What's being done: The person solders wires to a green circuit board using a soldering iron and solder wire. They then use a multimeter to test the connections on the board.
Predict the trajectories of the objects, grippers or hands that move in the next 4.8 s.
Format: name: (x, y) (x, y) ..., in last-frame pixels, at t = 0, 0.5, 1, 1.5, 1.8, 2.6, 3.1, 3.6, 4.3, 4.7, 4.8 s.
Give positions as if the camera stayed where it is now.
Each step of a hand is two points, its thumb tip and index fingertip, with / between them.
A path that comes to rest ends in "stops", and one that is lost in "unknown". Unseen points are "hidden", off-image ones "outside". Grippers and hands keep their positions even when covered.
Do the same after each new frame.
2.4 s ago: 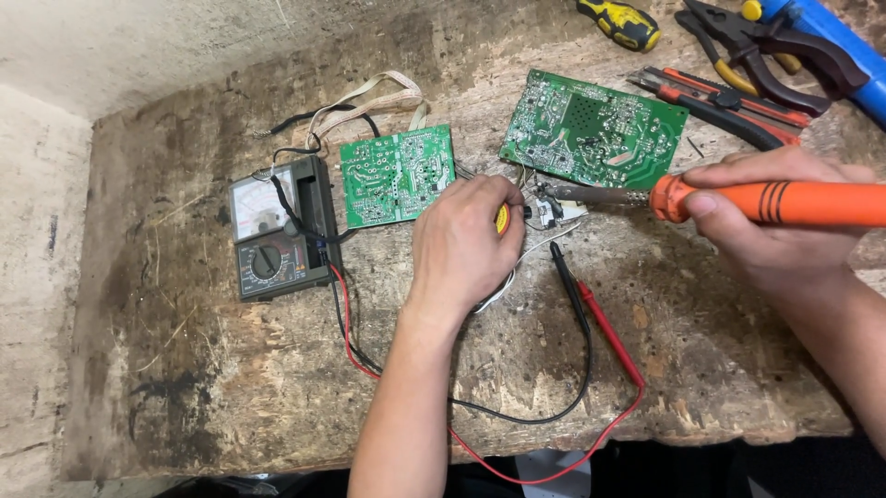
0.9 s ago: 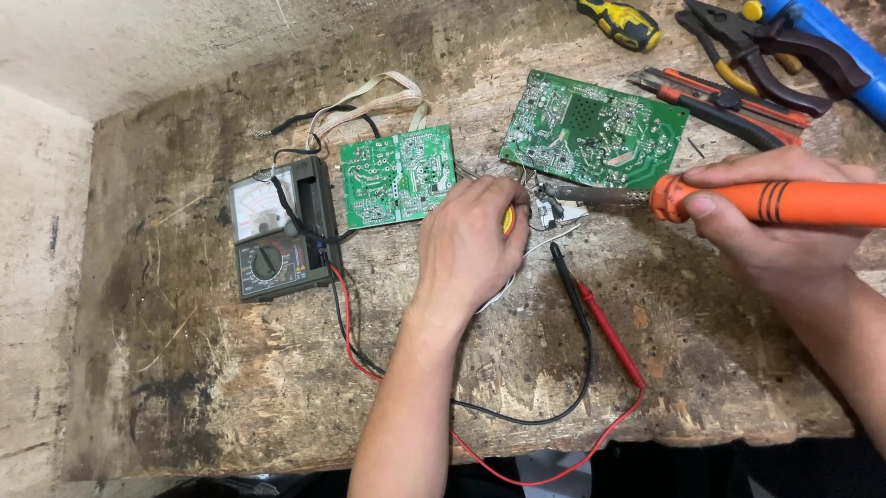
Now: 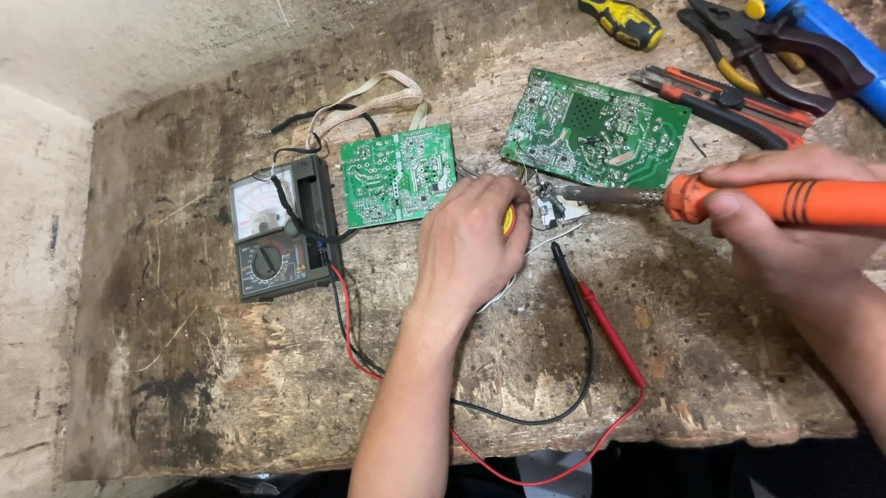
orange soldering iron: (748, 201) outside outside outside hidden hidden hidden hidden hidden hidden hidden
orange solder wire spool: (507, 220) (491, 209) (482, 203) (493, 210) (393, 221) (403, 281) stops
orange and black cutters: (727, 107) (727, 107) (727, 107) (727, 107) (727, 107) (783, 48) (731, 21) (668, 92) (621, 153) (580, 145) (571, 134)
left hand: (519, 204)/(524, 203) (504, 190)/(511, 183) (504, 173)/(496, 148) (526, 186)/(501, 153) (387, 201)/(384, 178) (542, 213)/(562, 167) (527, 186)/(551, 148) (540, 173)/(535, 153) (528, 171)/(530, 167) (526, 175)/(526, 174) (525, 180)/(523, 179)
right hand: (711, 186)/(720, 173) outside outside outside (694, 132)/(694, 78) (749, 91)/(762, 7) (726, 89)/(738, 15) (648, 117)/(667, 57) (609, 172)/(619, 120) (590, 157)/(593, 117) (587, 146)/(585, 109)

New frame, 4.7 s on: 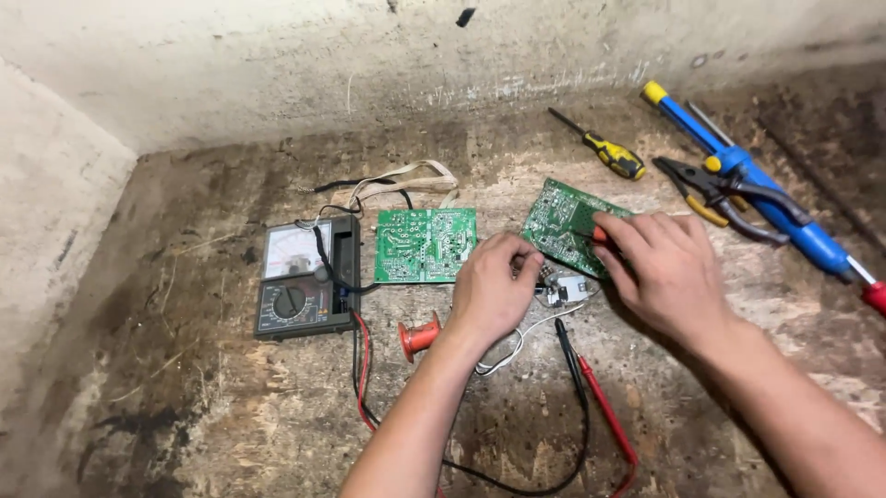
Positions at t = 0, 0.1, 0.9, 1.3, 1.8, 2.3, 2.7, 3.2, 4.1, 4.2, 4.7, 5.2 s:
orange and black cutters: (601, 235) (593, 227) (576, 291) (571, 288) (588, 270) (619, 257) (633, 251) (608, 260) (600, 265) (605, 262) (627, 248) (698, 272)
left hand: (542, 258)/(540, 258) (541, 261)/(537, 261) (536, 273)/(535, 270) (535, 269)/(537, 266) (536, 261)/(532, 238) (553, 279)/(545, 248) (553, 263)/(552, 251) (545, 255)/(545, 245) (549, 263)/(542, 239) (561, 273)/(548, 242) (558, 268)/(541, 236) (550, 267)/(543, 243)
right hand: (596, 250)/(600, 220) (593, 241)/(593, 214) (575, 308)/(586, 300) (570, 306)/(579, 296) (576, 282)/(578, 266) (590, 265)/(586, 240) (599, 259)/(601, 237) (590, 268)/(581, 242) (587, 265)/(585, 258) (586, 266)/(585, 259) (599, 260)/(615, 226) (580, 259)/(582, 250)

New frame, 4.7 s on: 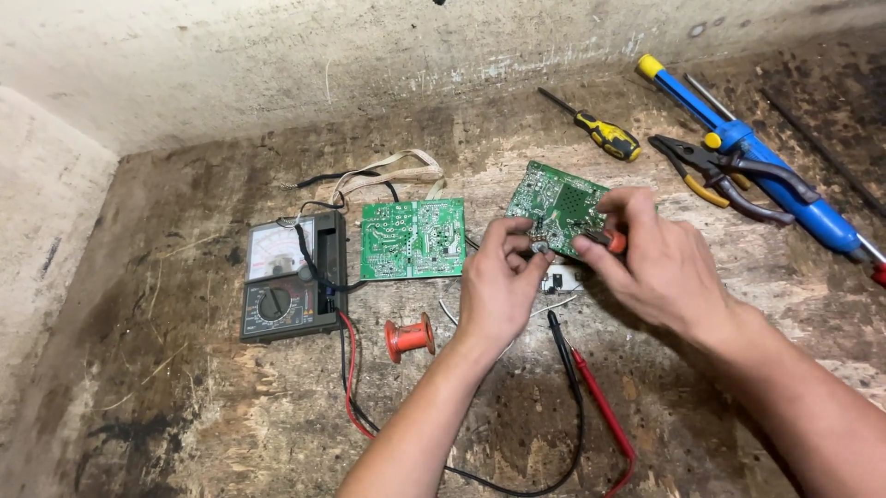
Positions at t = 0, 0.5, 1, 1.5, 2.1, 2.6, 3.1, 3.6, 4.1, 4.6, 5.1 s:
orange and black cutters: (612, 241) (689, 264) (687, 263) (689, 266) (687, 265) (687, 264) (688, 265) (689, 262) (594, 232) (556, 220) (546, 228)
left hand: (544, 261)/(527, 227) (536, 260)/(529, 234) (540, 264)/(534, 243) (541, 265)/(533, 244) (543, 266)/(534, 246) (543, 266)/(535, 246) (542, 264)/(535, 245) (539, 259)/(530, 240) (528, 252)/(521, 230) (512, 243)/(511, 228) (514, 243)/(511, 228)
right hand: (587, 251)/(603, 215) (569, 250)/(571, 240) (568, 249)/(565, 241) (570, 248)/(569, 239) (569, 250)/(565, 240) (571, 250)/(568, 241) (570, 252)/(565, 242) (571, 250)/(566, 243) (583, 241)/(579, 218) (547, 228)/(540, 206) (550, 232)/(542, 214)

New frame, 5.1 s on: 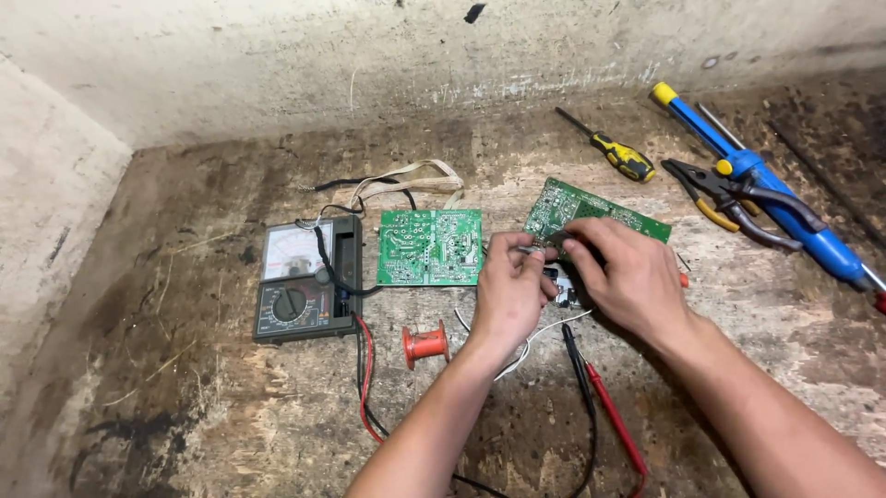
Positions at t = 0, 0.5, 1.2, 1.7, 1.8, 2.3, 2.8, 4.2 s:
orange and black cutters: (565, 242) (565, 241) (560, 243) (560, 245) (561, 245) (726, 260) stops
small yellow-handled pliers: (713, 208) (713, 208) (713, 208) (713, 208) (713, 208) (713, 208) (705, 185) (620, 218)
dark green circuit board: (594, 214) (595, 214) (594, 215) (599, 215) (599, 215) (603, 240) (604, 238) (591, 236)
left hand: (535, 255)/(530, 241) (536, 256)/(533, 241) (535, 256)/(533, 244) (538, 258)/(534, 246) (537, 258)/(535, 246) (540, 259)/(537, 243) (559, 267)/(544, 249) (560, 263)/(544, 246)
right hand: (569, 246)/(563, 229) (568, 244)/(562, 229) (564, 247)/(561, 240) (567, 253)/(565, 246) (568, 251)/(567, 242) (706, 202)/(698, 205) (699, 203)/(713, 207) (623, 229)/(614, 247)

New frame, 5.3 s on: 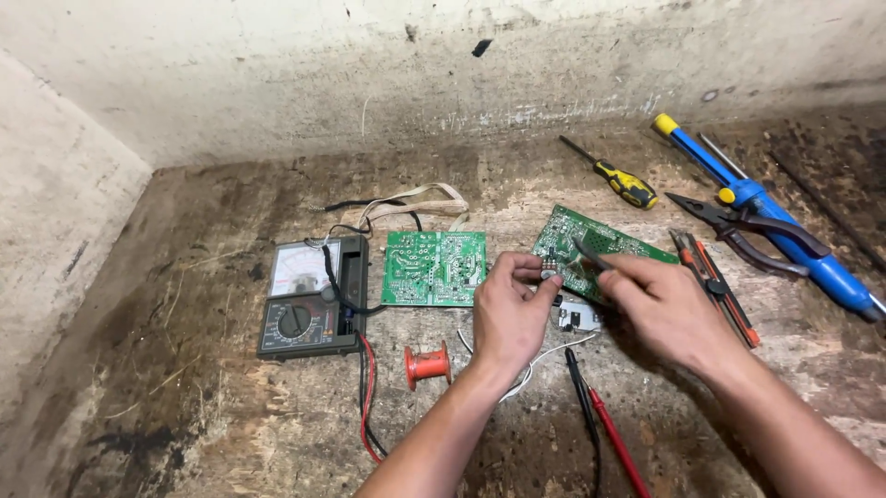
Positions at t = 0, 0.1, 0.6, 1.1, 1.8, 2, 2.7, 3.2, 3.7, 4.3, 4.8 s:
small yellow-handled pliers: (604, 267) (600, 268) (603, 290) (601, 292) (674, 226) (689, 241) stops
red multimeter probe: (619, 443) (619, 443) (619, 443) (619, 443) (619, 443) (619, 443) (619, 443) (619, 443) (619, 443) (641, 490) (718, 391)
black multimeter probe: (580, 387) (580, 387) (580, 387) (580, 387) (580, 387) (580, 387) (580, 387) (580, 387) (580, 387) (580, 387) (618, 397)
dark green circuit board: (601, 250) (600, 250) (605, 252) (604, 252) (604, 264) (593, 257) (588, 245) (590, 246) (583, 244) (604, 252) (604, 252)
left hand: (556, 281)/(539, 266) (556, 281)/(539, 265) (556, 285)/(541, 266) (558, 289)/(545, 268) (569, 287)/(551, 273) (570, 299)/(562, 277) (569, 305)/(564, 284) (567, 296)/(561, 274) (567, 289)/(555, 269) (568, 302)/(556, 278) (590, 401)/(623, 381)
right hand: (603, 278)/(593, 268) (600, 274)/(593, 284) (588, 296)/(601, 327) (585, 299)/(601, 329) (667, 233)/(691, 239) (613, 256)/(610, 243) (584, 275)/(587, 273) (573, 285)/(583, 285) (570, 278)/(590, 283) (597, 408)/(609, 392) (711, 343)/(690, 322)

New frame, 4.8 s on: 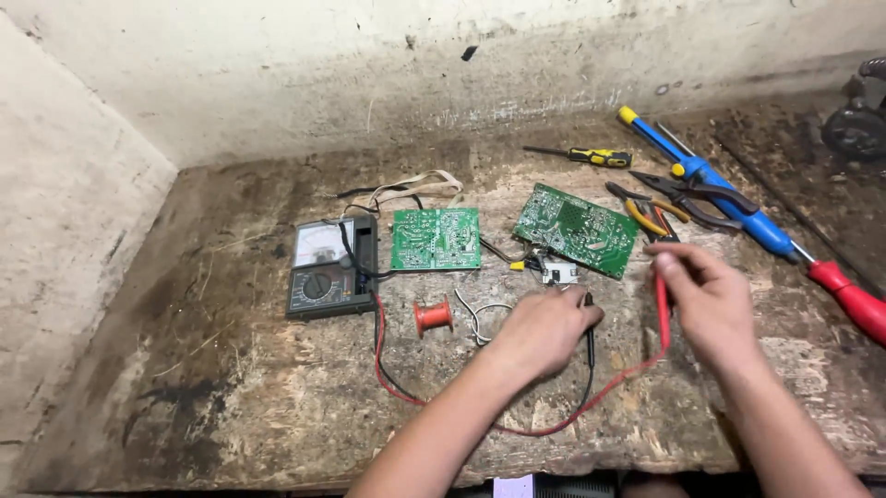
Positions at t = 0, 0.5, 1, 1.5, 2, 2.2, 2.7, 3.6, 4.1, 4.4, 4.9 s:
red multimeter probe: (662, 304) (698, 250) (586, 257) (579, 242) (582, 240) (593, 238) (609, 234) (601, 235) stops
black multimeter probe: (590, 325) (545, 270) (504, 219) (519, 227) (524, 228) (520, 225) (521, 225) (518, 222) (530, 233) stops
left hand: (568, 332)/(595, 315) (525, 240)/(500, 239) (516, 225)/(511, 221) (538, 241)/(530, 233) (540, 239)/(533, 232) (536, 236)/(529, 230) (536, 234)/(530, 230) (534, 230)/(527, 224) (540, 241)/(539, 232) stops
right hand: (658, 273)/(643, 259) (644, 225)/(634, 207) (559, 253)/(551, 238) (548, 231)/(541, 223) (549, 230)/(544, 219) (560, 224)/(549, 214) (565, 227)/(559, 222) stops

